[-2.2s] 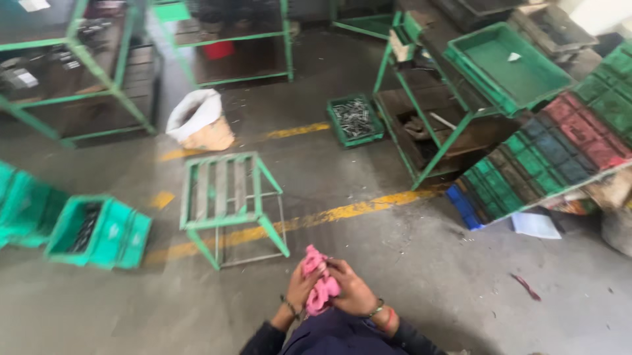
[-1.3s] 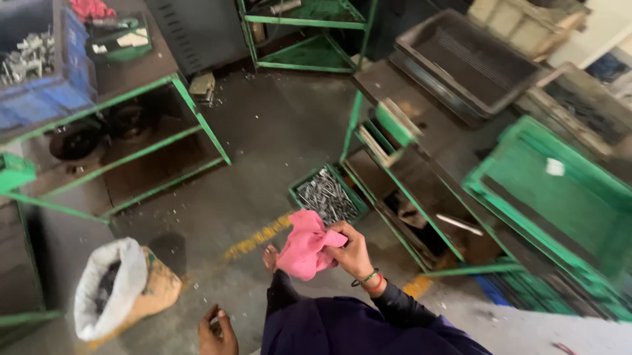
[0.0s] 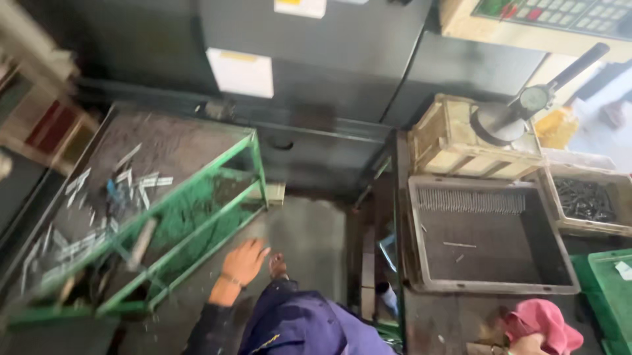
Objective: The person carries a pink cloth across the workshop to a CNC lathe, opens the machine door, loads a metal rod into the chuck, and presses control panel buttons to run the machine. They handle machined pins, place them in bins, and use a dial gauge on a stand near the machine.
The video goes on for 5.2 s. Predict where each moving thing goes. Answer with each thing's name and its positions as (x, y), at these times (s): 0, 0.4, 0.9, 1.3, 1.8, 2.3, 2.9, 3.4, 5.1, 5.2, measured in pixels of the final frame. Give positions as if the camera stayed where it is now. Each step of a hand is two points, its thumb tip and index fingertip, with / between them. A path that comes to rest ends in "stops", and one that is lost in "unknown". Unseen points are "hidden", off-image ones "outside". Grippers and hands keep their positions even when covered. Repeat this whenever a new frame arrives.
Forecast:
pink cloth: (541, 325) (510, 283) stops
grey lathe door with wet window: (267, 44) (267, 44) outside outside outside outside outside outside hidden (212, 7)
left hand: (269, 251)/(265, 244) (369, 87)/(370, 60) (433, 6)/(419, 17) (408, 2)/(396, 12) outside/(238, 5) outside/(128, 7) outside/(119, 15) (113, 1)/(112, 16) unknown

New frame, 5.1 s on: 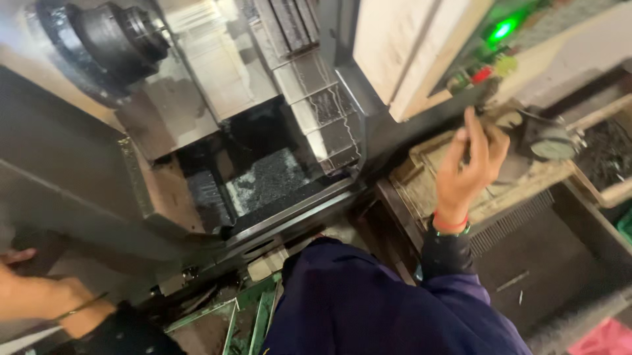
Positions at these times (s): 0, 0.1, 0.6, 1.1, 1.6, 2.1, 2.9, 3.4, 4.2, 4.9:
grey lathe door with wet window: hidden (83, 192) (114, 135) (160, 112) (115, 113) (115, 113) hidden hidden hidden hidden
right hand: (460, 130)/(466, 109) (460, 126)/(470, 104) (460, 129)/(474, 108) (363, 208)/(361, 196) (302, 224)/(301, 220) outside outside outside outside outside

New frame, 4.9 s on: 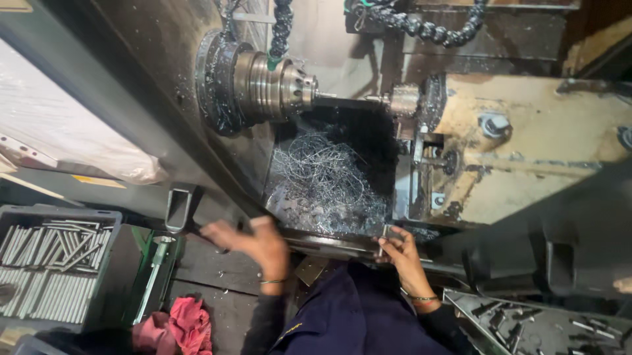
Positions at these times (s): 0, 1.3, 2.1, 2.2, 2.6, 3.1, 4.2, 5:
grey sliding door with paper sheets: (114, 128) (115, 134) (122, 149) (120, 148) (118, 141) (127, 132) (354, 195) (372, 303)
plain grey sliding door with handle: (558, 227) (558, 218) (558, 218) (558, 218) (558, 218) (580, 217) (534, 177) (515, 194)
steel pin blank: (382, 243) (344, 102) (325, 86) (326, 85) (327, 86) (329, 77) hidden hidden
machined steel pin: (327, 95) hidden hidden hidden hidden hidden hidden (457, 321)
left hand: (259, 219)/(215, 223) (167, 210)/(167, 220) (174, 206)/(179, 213) (174, 206)/(178, 213) (183, 201)/(181, 207) (197, 176)/(195, 174) (396, 183)/(383, 187) (409, 266)/(424, 269)
right hand: (384, 243)/(390, 230) (359, 113)/(357, 106) (328, 91)/(327, 90) (328, 92)/(327, 91) (329, 93)/(326, 92) (362, 166)/(360, 152) outside outside/(486, 338)

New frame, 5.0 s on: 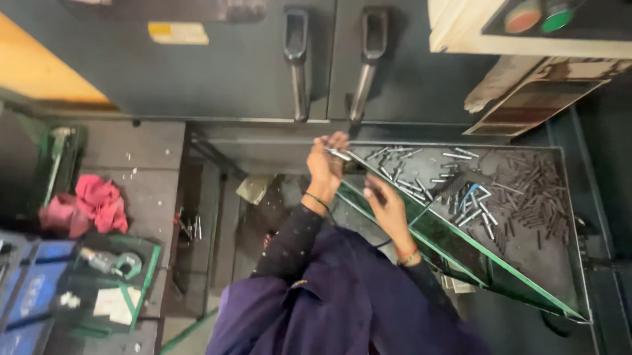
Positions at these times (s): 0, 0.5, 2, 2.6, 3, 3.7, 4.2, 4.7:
machined steel pin: (338, 154) (373, 166) (277, 191) (184, 268) (172, 274) (131, 288) (136, 254) (150, 246)
green-framed micrometer: (112, 262) (112, 262) (112, 262) (112, 262) (142, 247) (126, 240) (101, 249) (98, 254)
left hand: (313, 137)/(325, 137) (350, 159)/(358, 155) (269, 185)/(280, 180) (188, 259)/(189, 257) (174, 271)/(166, 271) (144, 281)/(136, 290) (149, 256)/(136, 256) (158, 254)/(145, 248)
right hand: (368, 192)/(371, 177) (384, 169)/(387, 163) (300, 188)/(298, 180) (162, 233)/(162, 226) (128, 237)/(141, 222) (121, 216)/(129, 215) (93, 220)/(104, 230) (95, 225)/(105, 234)

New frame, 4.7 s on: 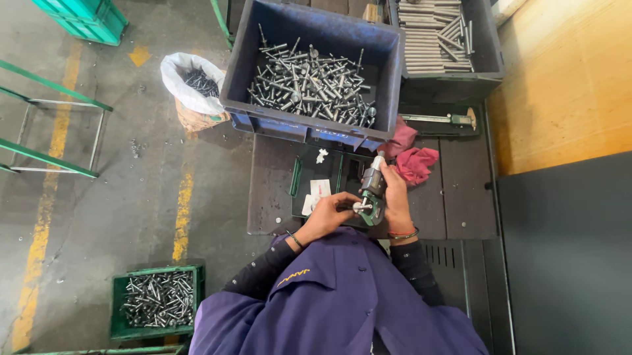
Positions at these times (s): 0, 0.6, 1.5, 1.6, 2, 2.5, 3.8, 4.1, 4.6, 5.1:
green-framed micrometer: (372, 191) (369, 194) (377, 167) (378, 167) (379, 168) (380, 170) (378, 171) stops
left hand: (354, 215)/(360, 202) (352, 213)/(360, 202) (350, 197)/(361, 185) (350, 197)/(362, 185) (348, 199)/(364, 186) (347, 200)/(364, 190) (344, 199)/(362, 187) stops
right hand: (385, 163)/(374, 168) (385, 166)/(374, 169) (394, 145)/(389, 138) (395, 146)/(391, 139) (399, 150)/(391, 139) (395, 156)/(394, 141) (393, 152)/(389, 146) (397, 155)/(390, 147) (393, 159)/(392, 150) (388, 159)/(389, 153)

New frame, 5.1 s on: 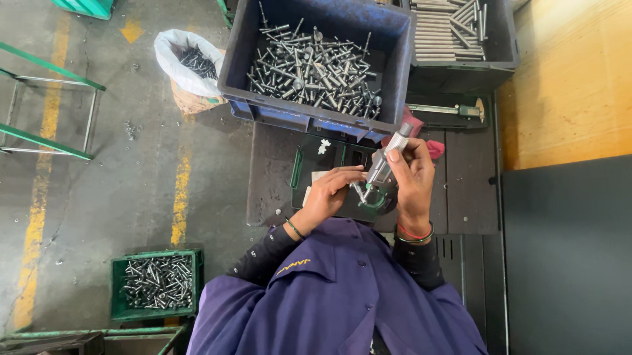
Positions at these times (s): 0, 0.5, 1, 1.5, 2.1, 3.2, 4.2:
machined steel pin: (359, 192) (357, 192) (354, 190) (322, 153) hidden hidden hidden
green-framed micrometer: (382, 170) (380, 169) (375, 167) (366, 180) (354, 183) hidden hidden
left hand: (345, 187)/(361, 177) (342, 187)/(360, 177) (342, 184)/(356, 176) (322, 163)/(320, 146) (329, 115)/(314, 92) (376, 337)/(385, 340) outside
right hand: (393, 152)/(393, 145) (389, 151)/(392, 145) (383, 149)/(385, 143) (372, 161)/(371, 158) (374, 182)/(378, 175) (342, 354)/outside outside

